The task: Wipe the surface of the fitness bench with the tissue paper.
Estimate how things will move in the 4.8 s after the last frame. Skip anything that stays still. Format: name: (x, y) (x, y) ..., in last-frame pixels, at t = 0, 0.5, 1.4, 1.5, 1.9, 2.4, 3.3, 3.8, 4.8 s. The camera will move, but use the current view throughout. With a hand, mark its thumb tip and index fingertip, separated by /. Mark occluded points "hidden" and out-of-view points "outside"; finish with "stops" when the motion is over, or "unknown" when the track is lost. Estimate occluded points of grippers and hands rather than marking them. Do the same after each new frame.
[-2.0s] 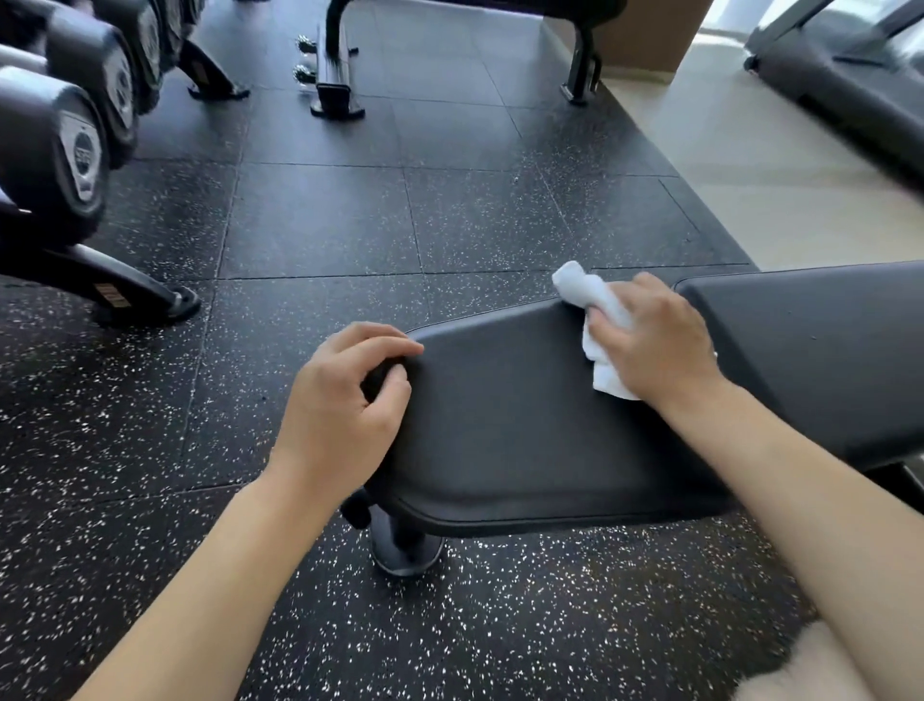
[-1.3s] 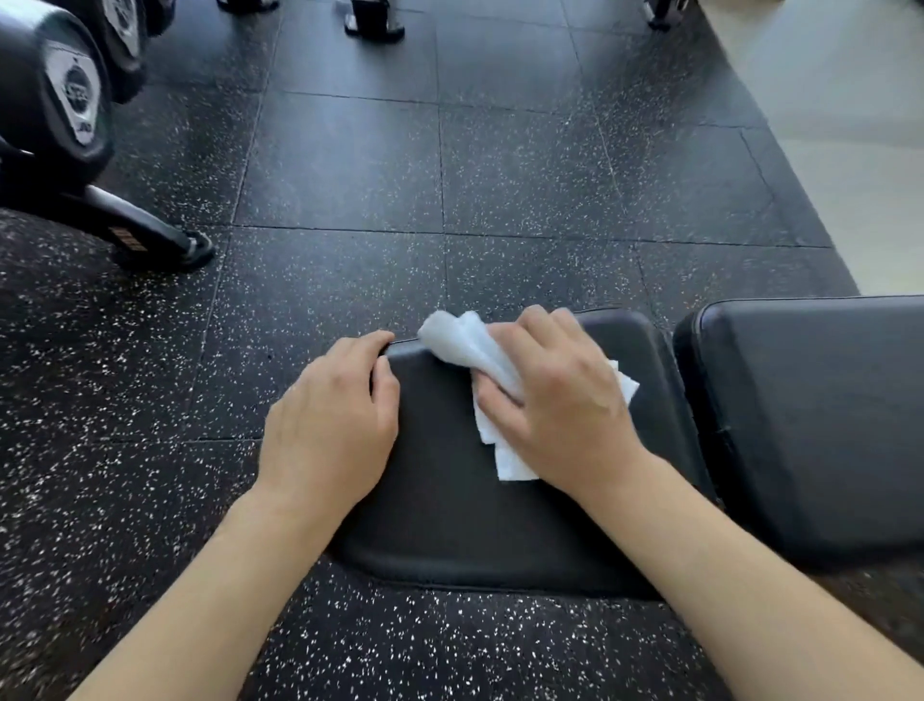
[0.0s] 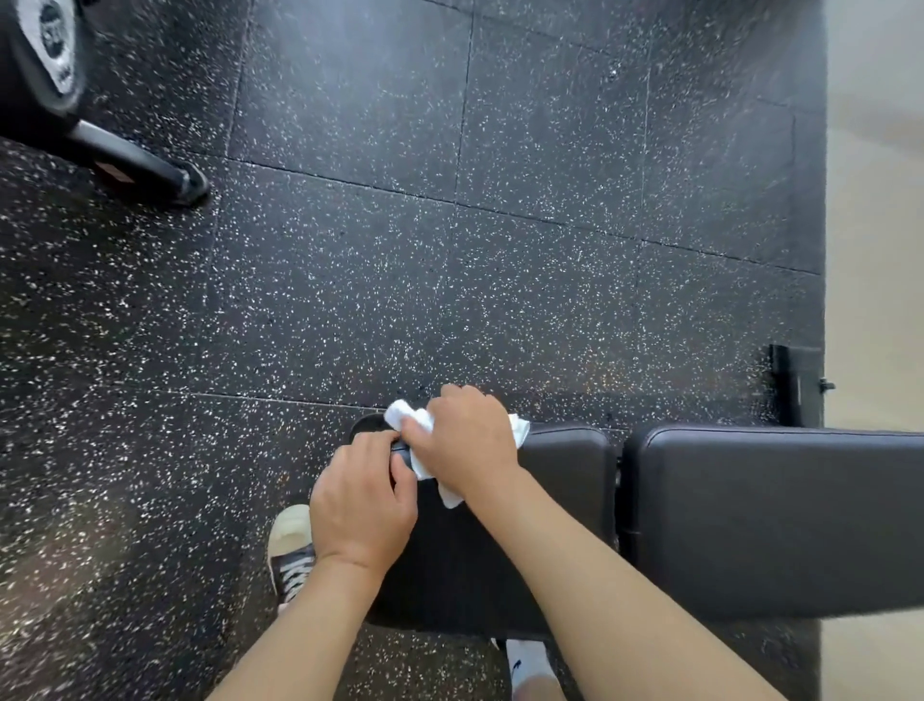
white tissue paper: (417, 425) (539, 413) (442, 421) (426, 423) (530, 420) (278, 541) (461, 427) (562, 456) (598, 482)
left hand: (395, 459)/(394, 452) (390, 458)/(390, 439) (392, 459)/(390, 439) (394, 460)/(391, 441) (392, 460)/(380, 444) (353, 572)/(334, 546) (378, 494)/(347, 458) (520, 427)/(486, 446) (532, 498)/(562, 436)
right hand: (411, 411)/(450, 435) (527, 403)/(565, 428) (435, 408)/(473, 431) (411, 410)/(450, 434) (513, 394)/(551, 423) (260, 559)/(306, 526) (451, 421)/(486, 429) (567, 460)/(571, 445) (601, 485)/(613, 487)

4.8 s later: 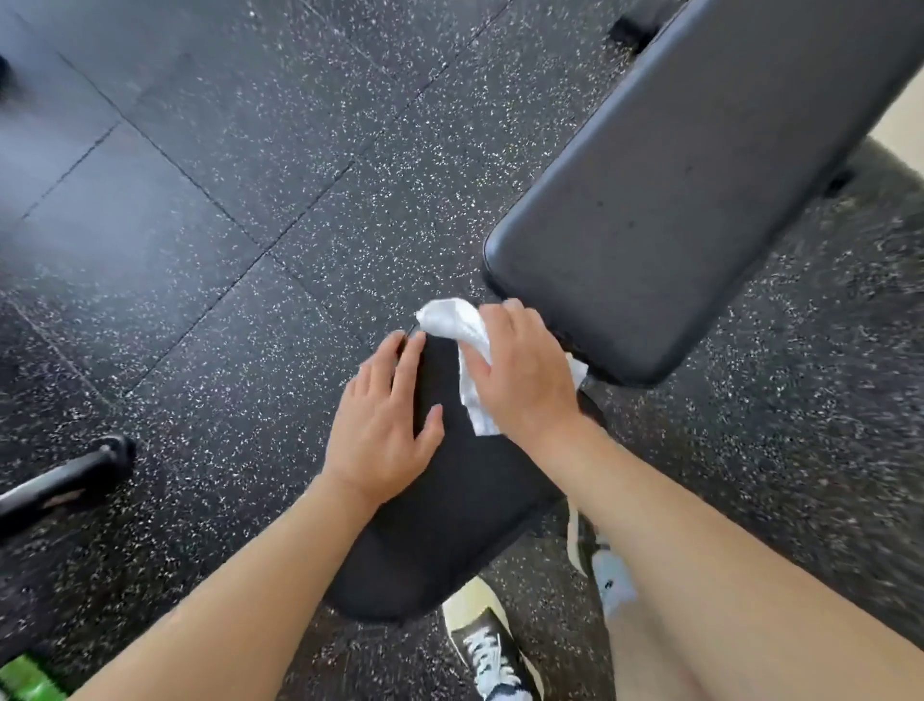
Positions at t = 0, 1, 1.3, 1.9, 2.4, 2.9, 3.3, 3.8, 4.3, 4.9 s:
white tissue paper: (471, 338) (515, 366) (494, 511) (618, 421) (471, 559) (576, 495) (496, 548) (545, 395) (543, 416) (517, 390)
left hand: (437, 407)/(412, 338) (436, 404)/(442, 342) (439, 406)/(446, 349) (434, 404)/(446, 349) (435, 404)/(443, 347) (435, 404)/(444, 349) (434, 402)/(443, 347) (433, 400)/(442, 347) (426, 398)/(434, 342) (430, 400)/(430, 338)
right hand: (472, 339)/(490, 326) (516, 367)/(534, 363) (489, 522)/(511, 502) (611, 419)/(621, 430) (458, 565)/(488, 550) (559, 497)/(572, 500) (488, 547)/(514, 537) (546, 409)/(565, 402) (549, 432)/(564, 413) (521, 400)/(528, 373)

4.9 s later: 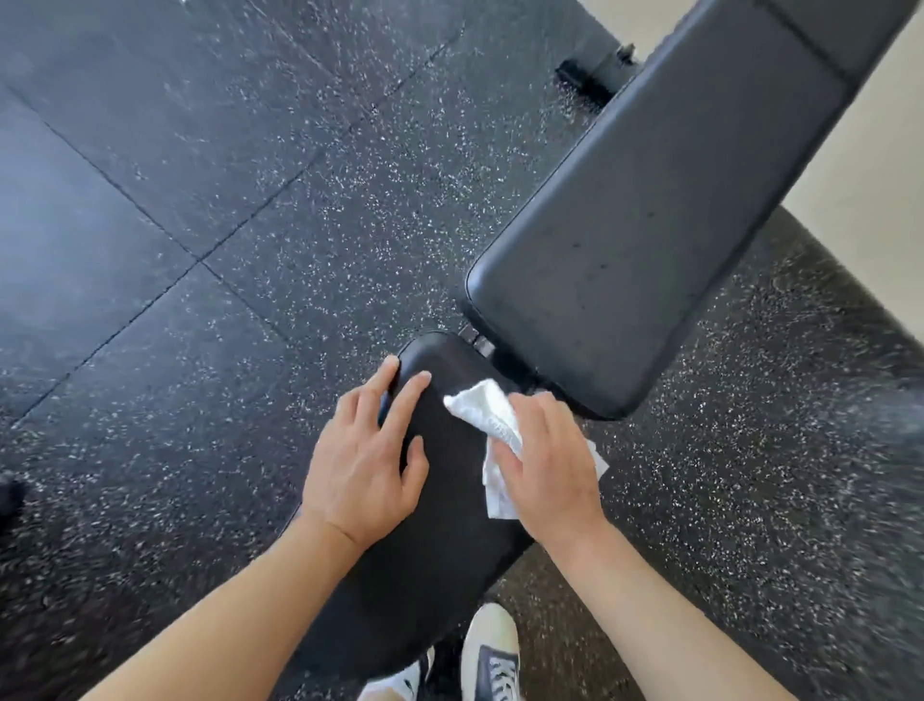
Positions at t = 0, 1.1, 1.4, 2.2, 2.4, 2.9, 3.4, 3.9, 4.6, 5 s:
white tissue paper: (501, 425) (603, 367) (530, 329) (540, 269) (499, 225) (622, 246) (613, 294) (513, 317) (559, 360) (704, 240)
left hand: (414, 437)/(414, 373) (443, 306)/(444, 330) (439, 315)/(443, 332) (439, 320)/(440, 331) (442, 319)/(442, 330) (439, 321)/(441, 331) (438, 322)/(440, 330) (444, 319)/(443, 334) (487, 299)/(471, 260) (518, 261)/(481, 248)
right hand: (506, 434)/(512, 407) (597, 373)/(597, 350) (531, 327)/(535, 311) (542, 263)/(544, 255) (497, 224)/(510, 222) (620, 245)/(629, 233) (609, 280)/(621, 282) (514, 311)/(522, 298) (569, 363)/(573, 352) (707, 244)/(716, 242)

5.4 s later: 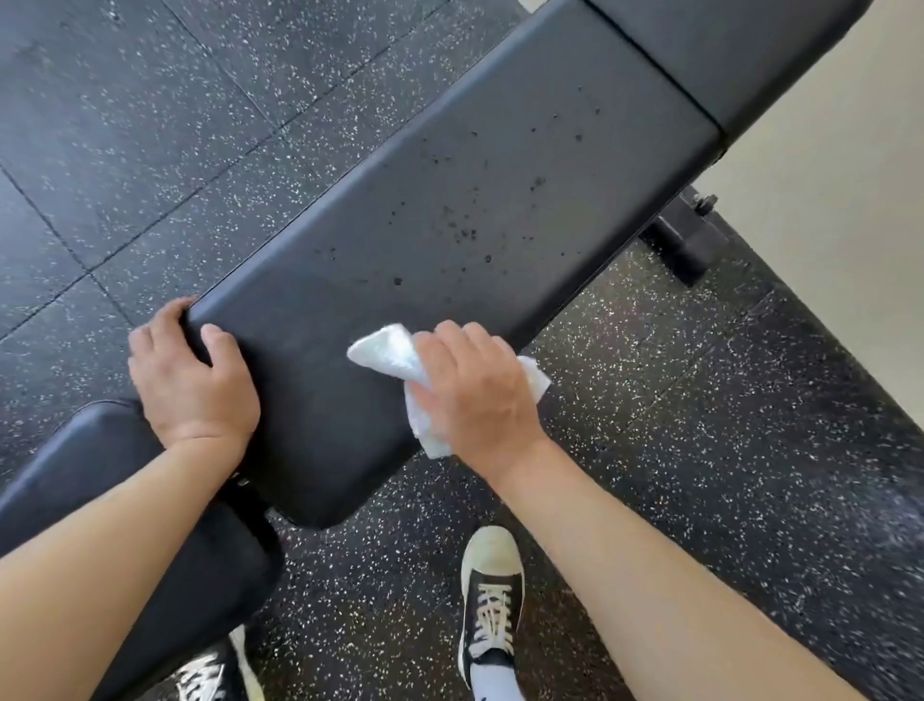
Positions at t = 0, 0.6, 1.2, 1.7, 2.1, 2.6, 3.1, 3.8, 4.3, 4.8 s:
white tissue paper: (411, 369) (359, 384) (226, 274) (273, 230) (243, 220) (495, 339) (314, 138) (331, 194) (414, 133) (544, 193)
left hand: (206, 329)/(186, 308) (203, 328)/(184, 307) (210, 335)/(190, 312) (214, 336)/(188, 310) (208, 332)/(187, 305) (321, 211)/(317, 237) (313, 208)/(311, 231) (309, 207)/(313, 231) (314, 210)/(313, 223) (314, 209)/(310, 221)
right hand: (429, 365)/(434, 354) (380, 370)/(380, 364) (233, 269)/(248, 257) (276, 230)/(287, 217) (249, 218)/(260, 211) (504, 332)/(487, 310) (311, 136)/(334, 132) (339, 190)/(354, 189) (407, 134)/(426, 123) (529, 177)/(547, 182)

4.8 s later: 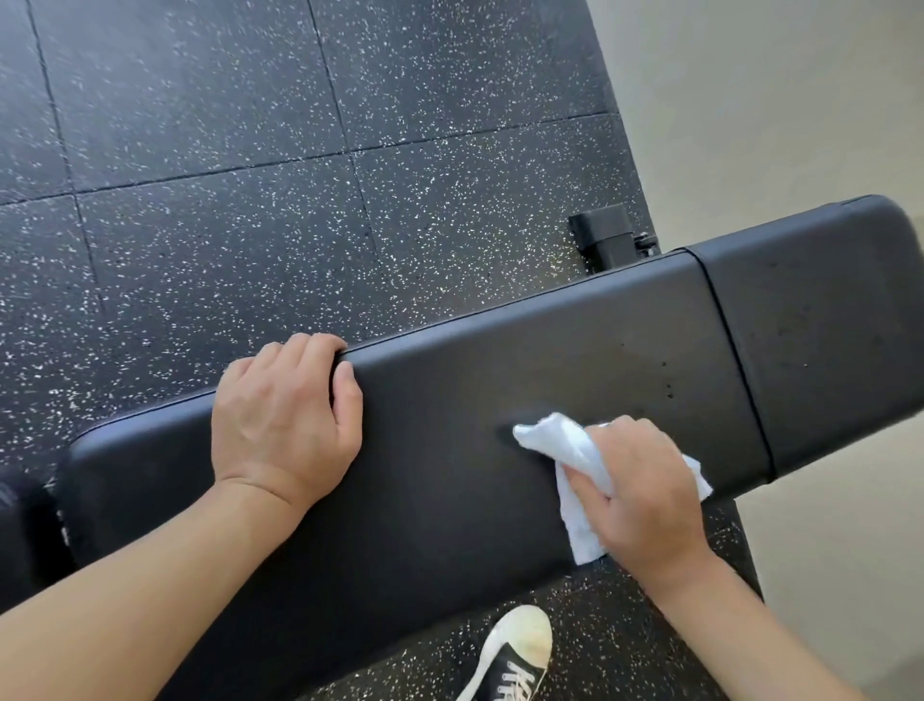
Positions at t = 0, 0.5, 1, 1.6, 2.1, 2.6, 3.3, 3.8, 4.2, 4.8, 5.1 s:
white tissue paper: (585, 460) (408, 384) (549, 392) (551, 427) (244, 517) (99, 440) (118, 408) (582, 339) (443, 562) (479, 529) (687, 448)
left hand: (339, 363)/(330, 358) (339, 366)/(329, 362) (337, 363)/(328, 364) (237, 450)/(226, 378) (132, 548)/(124, 471) (132, 550)/(121, 477) (133, 554)/(126, 482) (305, 545)/(336, 469) (457, 362)/(466, 318) (517, 275)/(483, 309) (511, 281)/(503, 327)
right hand: (578, 438)/(592, 443) (417, 381)/(438, 386) (546, 400)/(559, 408) (562, 440)/(567, 438) (286, 506)/(296, 509) (143, 450)/(152, 443) (136, 418)/(165, 412) (580, 343)/(596, 343) (466, 557)/(468, 553) (507, 522)/(506, 523) (703, 442)/(702, 443)

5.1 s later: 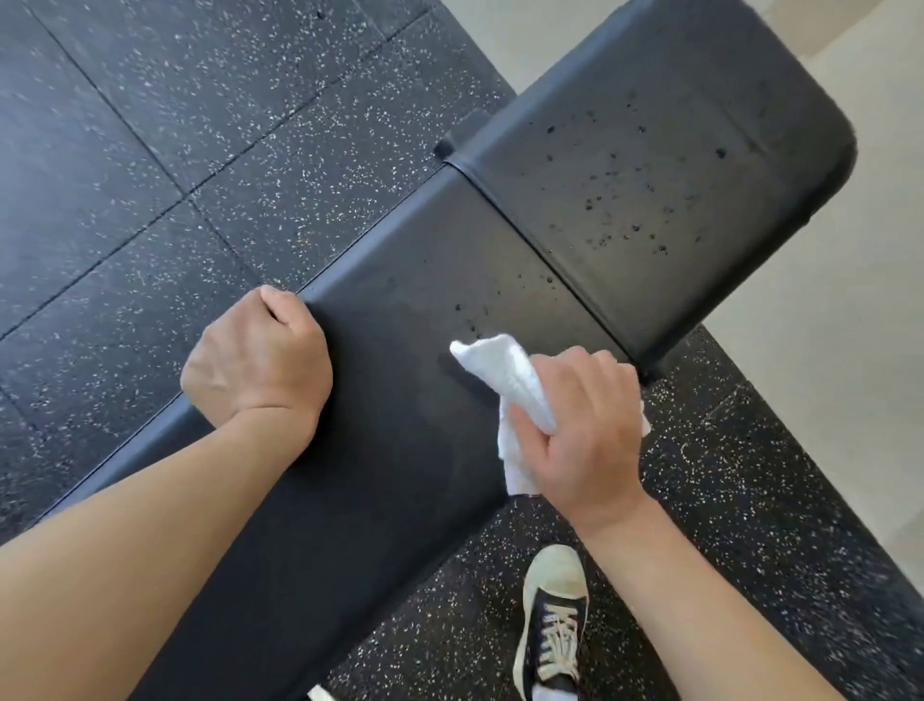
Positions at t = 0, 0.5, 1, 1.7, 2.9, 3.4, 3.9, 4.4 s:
white tissue paper: (521, 387) (352, 380) (416, 316) (381, 230) (483, 281) (389, 510) (219, 407) (413, 277)
left hand: (257, 298)/(279, 347) (254, 300)/(279, 347) (257, 293)/(280, 339) (253, 294)/(280, 329) (259, 297)/(284, 335) (206, 374)/(201, 404) (198, 384)/(195, 424) (199, 370)/(202, 403)
right hand: (531, 375)/(540, 372) (373, 362)/(384, 365) (421, 297)/(432, 285) (384, 219)/(399, 211) (485, 281)/(500, 273) (400, 503)/(396, 475) (247, 413)/(258, 391) (420, 297)/(439, 282)

